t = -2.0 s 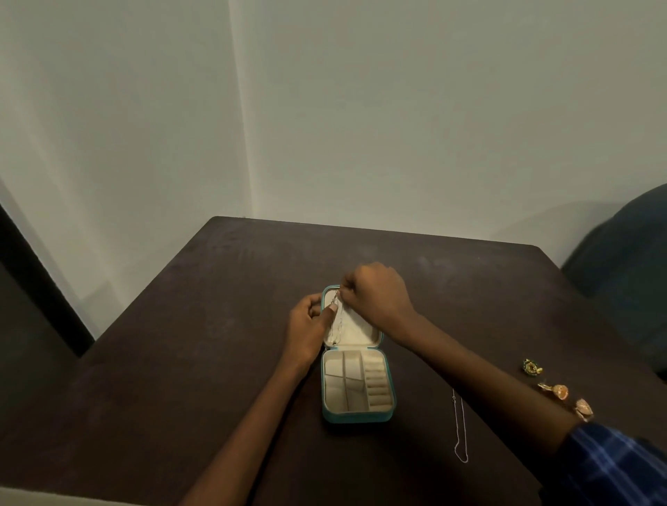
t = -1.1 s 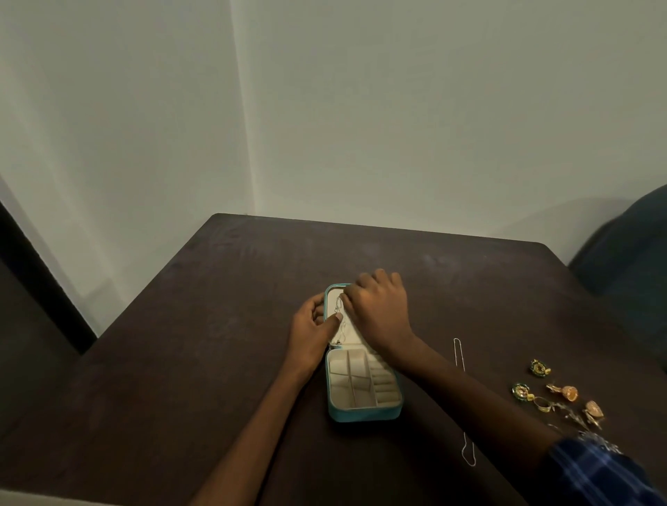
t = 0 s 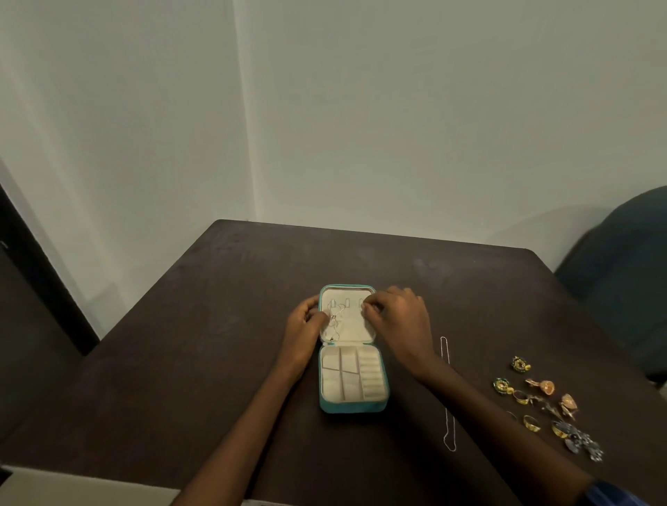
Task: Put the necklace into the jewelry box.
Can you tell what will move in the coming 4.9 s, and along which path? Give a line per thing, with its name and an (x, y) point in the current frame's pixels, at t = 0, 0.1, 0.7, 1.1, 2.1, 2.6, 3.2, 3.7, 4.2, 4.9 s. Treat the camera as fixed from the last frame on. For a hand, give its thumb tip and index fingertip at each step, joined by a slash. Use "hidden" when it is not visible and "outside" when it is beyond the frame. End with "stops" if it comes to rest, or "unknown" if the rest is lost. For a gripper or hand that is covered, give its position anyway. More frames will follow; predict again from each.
turquoise jewelry box: (351, 351) (354, 351) (361, 363) (363, 363) (377, 358) (385, 382) stops
thin silver necklace: (447, 396) (447, 396) (447, 396) (447, 396) (447, 396) (447, 396) (447, 396) (452, 395) (465, 395) (593, 447)
left hand: (325, 314)/(326, 299) (328, 317)/(325, 301) (335, 335)/(327, 302) (332, 329)/(327, 305) (324, 313)/(327, 309) (324, 312)/(336, 318) (322, 311)/(335, 319) (306, 307)/(311, 308) (313, 282)/(310, 270) (492, 325)/(515, 333)
right hand: (368, 303)/(368, 307) (376, 305)/(376, 311) (381, 330)/(383, 335) (392, 339)/(391, 341) (447, 338)/(448, 342) (449, 337)/(460, 342) (440, 342)/(451, 342) (447, 340)/(456, 341) (458, 327)/(466, 344) (508, 279)/(535, 294)

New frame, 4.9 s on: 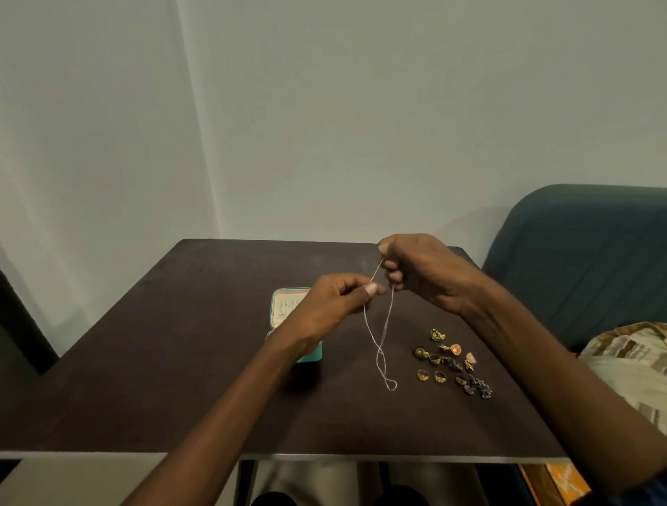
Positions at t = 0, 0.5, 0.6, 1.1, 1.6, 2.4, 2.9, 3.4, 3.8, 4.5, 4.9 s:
thin silver necklace: (380, 326) (368, 288) (360, 281) (326, 273) (349, 309) (324, 315) (339, 310) (335, 304) (313, 291) (289, 280) (292, 292)
left hand: (374, 286)/(386, 289) (312, 238)/(324, 249) (301, 225)/(314, 232) (321, 231)/(334, 210) (351, 259)/(371, 276) (343, 261)/(355, 280) (338, 260)/(355, 276) (322, 266)/(329, 269) (311, 289)/(314, 281) (267, 289)/(264, 288) (282, 288)/(282, 299)
right hand: (378, 251)/(387, 257) (404, 250)/(394, 253) (398, 265)/(389, 272) (350, 320)/(339, 316) (358, 266)/(353, 264) (345, 289)/(337, 294) (354, 281)/(343, 282) (358, 294)/(349, 280) (323, 265)/(319, 267) (296, 265)/(294, 269) (299, 284)/(297, 289)

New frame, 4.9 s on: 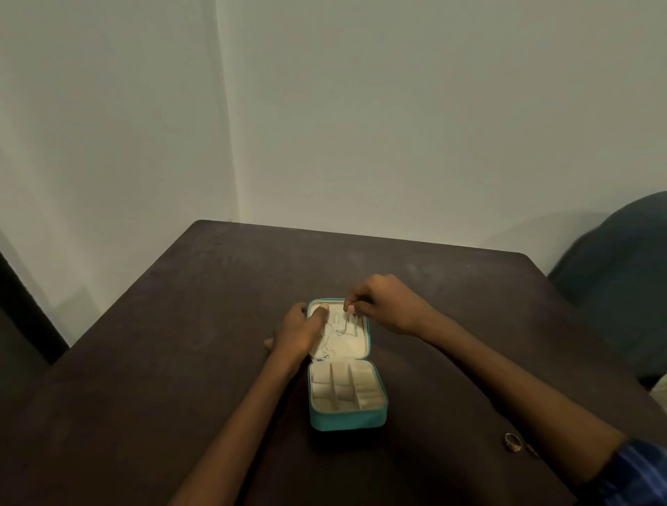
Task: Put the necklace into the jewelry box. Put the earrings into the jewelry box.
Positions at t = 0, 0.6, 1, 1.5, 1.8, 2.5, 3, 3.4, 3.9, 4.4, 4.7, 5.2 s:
thin silver necklace: (349, 323) (362, 342) (358, 341) (356, 334) stops
left hand: (325, 304)/(320, 313) (324, 301)/(330, 308) (325, 300)/(330, 306) (324, 299)/(329, 304) (327, 298)/(331, 300) (323, 306)/(322, 300) (321, 321)/(321, 307) (320, 322)/(319, 308) (318, 322)/(313, 307) (316, 322)/(318, 326) (365, 297)/(356, 278) (512, 382)/(509, 358)
right hand: (351, 305)/(346, 309) (359, 315)/(353, 318) (359, 309)/(351, 314) (352, 309)/(353, 309) (356, 328)/(362, 317) (372, 309)/(371, 305) (366, 344)/(365, 340) (360, 356)/(351, 341) (367, 362)/(359, 343) (410, 393)/(403, 382) (527, 408)/(515, 408) (516, 411)/(514, 405)

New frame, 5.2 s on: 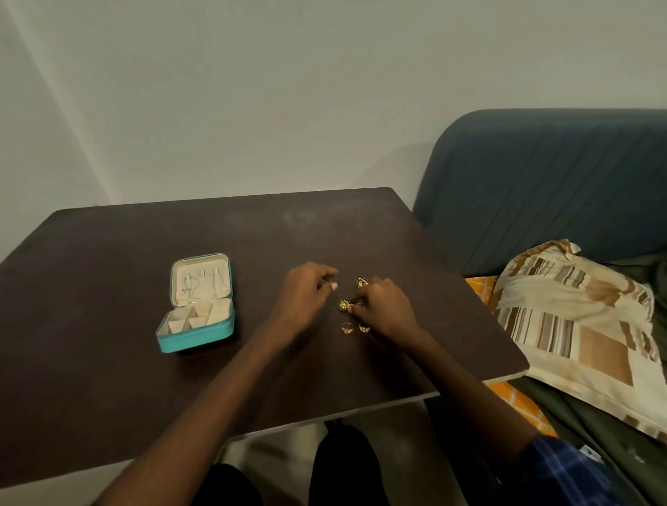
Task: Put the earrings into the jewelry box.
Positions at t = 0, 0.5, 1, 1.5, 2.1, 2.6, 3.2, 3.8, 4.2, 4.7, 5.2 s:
green and gold earring: (344, 305) (355, 285) (345, 276) (329, 267) (286, 255) (174, 288) (181, 344) (184, 342) (181, 348) (178, 354) (178, 354)
green and gold earring: (362, 283) (362, 283) (362, 283) (363, 283) (340, 267) (221, 281) (209, 333) (210, 336) (203, 337) (183, 345) (182, 348)
left hand: (333, 281)/(334, 264) (355, 284)/(357, 276) (348, 273)/(351, 265) (329, 262)/(330, 257) (288, 249)/(288, 241) (173, 288)/(172, 281) (178, 339)/(178, 337) (178, 337)/(183, 337) (181, 341)/(183, 346) (152, 326)/(153, 337) (159, 333)/(161, 337)
right hand: (349, 305)/(352, 302) (360, 287)/(361, 286) (362, 268)/(358, 266) (368, 285)/(367, 282) (346, 264)/(339, 261) (223, 278)/(212, 276) (209, 328)/(199, 325) (209, 330)/(201, 329) (201, 331)/(193, 329) (183, 333)/(173, 334) (175, 335)/(167, 333)

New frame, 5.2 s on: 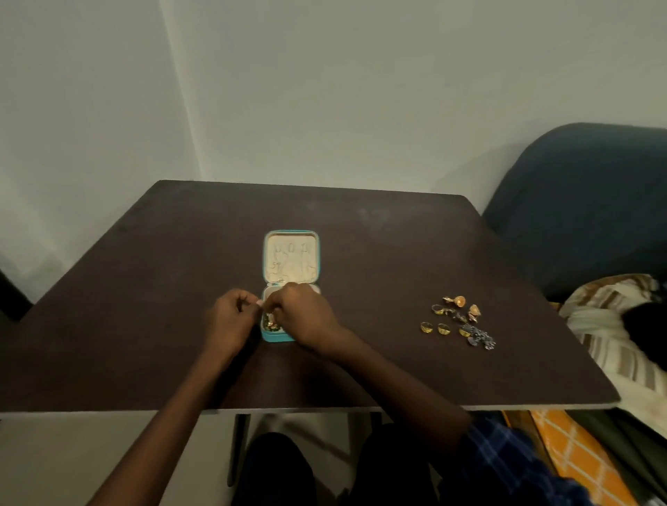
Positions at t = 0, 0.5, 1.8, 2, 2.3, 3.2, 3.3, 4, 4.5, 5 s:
rose-gold bell earring: (456, 300) (456, 300) (458, 295) (456, 281) (401, 273) (295, 317) (295, 317) hidden hidden (294, 324)
rose-gold bell earring: (474, 312) (474, 312) (487, 303) (488, 292) (431, 281) (315, 314) (312, 314) (297, 319) stops
left hand: (258, 303)/(260, 307) (345, 276)/(349, 273) (458, 283)/(463, 282) (457, 269)/(457, 270) (400, 256)/(401, 259) (294, 299)/(293, 303) (293, 298)/(293, 301) (286, 302)/(290, 308) (288, 301)/(293, 294) (294, 310)/(296, 309)
right hand: (275, 307)/(266, 303) (396, 296)/(391, 295) (495, 302)/(486, 295) (495, 290)/(482, 280) (432, 276)/(421, 265) (325, 304)/(313, 298) (322, 305)/(311, 299) (304, 312)/(299, 306) (306, 305)/(295, 310) (306, 319)/(306, 321)

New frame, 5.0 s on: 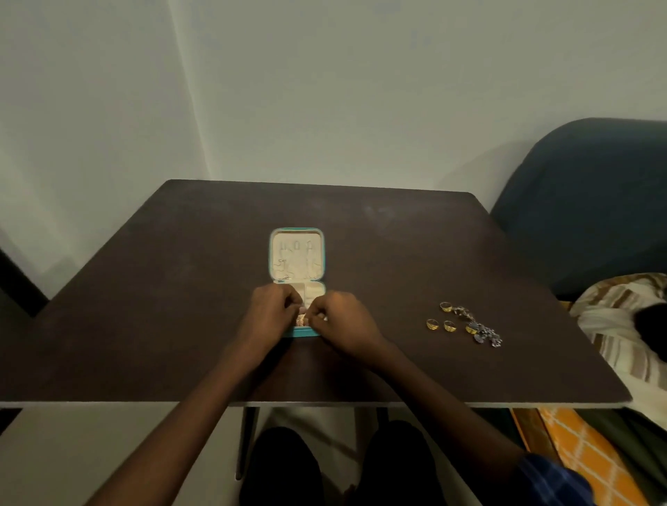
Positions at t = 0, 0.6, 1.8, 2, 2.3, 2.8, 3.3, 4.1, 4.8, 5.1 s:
silver dangling earring: (480, 335) hidden (504, 343) (513, 341) (507, 335) (491, 317) (475, 291) (426, 294) (392, 289) (383, 263)
silver dangling earring: (494, 338) hidden (516, 337) (525, 337) (525, 320) (519, 298) (483, 293) (457, 296) (441, 280) (420, 269)
gold ring: (471, 329) hidden hidden (505, 351) (501, 357) stops
left hand: (299, 305)/(301, 304) (403, 289)/(404, 285) (491, 337)/(490, 327) (504, 347)/(498, 315) (514, 326)/(512, 315) (490, 306)/(500, 309) (474, 286)/(482, 290) (421, 291)/(423, 282) (389, 275)/(394, 266) (386, 258)/(392, 263)
right hand: (310, 313)/(310, 315) (472, 312)/(466, 314) (525, 325)/(513, 320) (531, 317)/(520, 314) (523, 315)/(516, 307) (523, 297)/(516, 286) (478, 298)/(472, 289) (458, 279)/(447, 279) (449, 281)/(430, 264) (422, 265)/(414, 255)

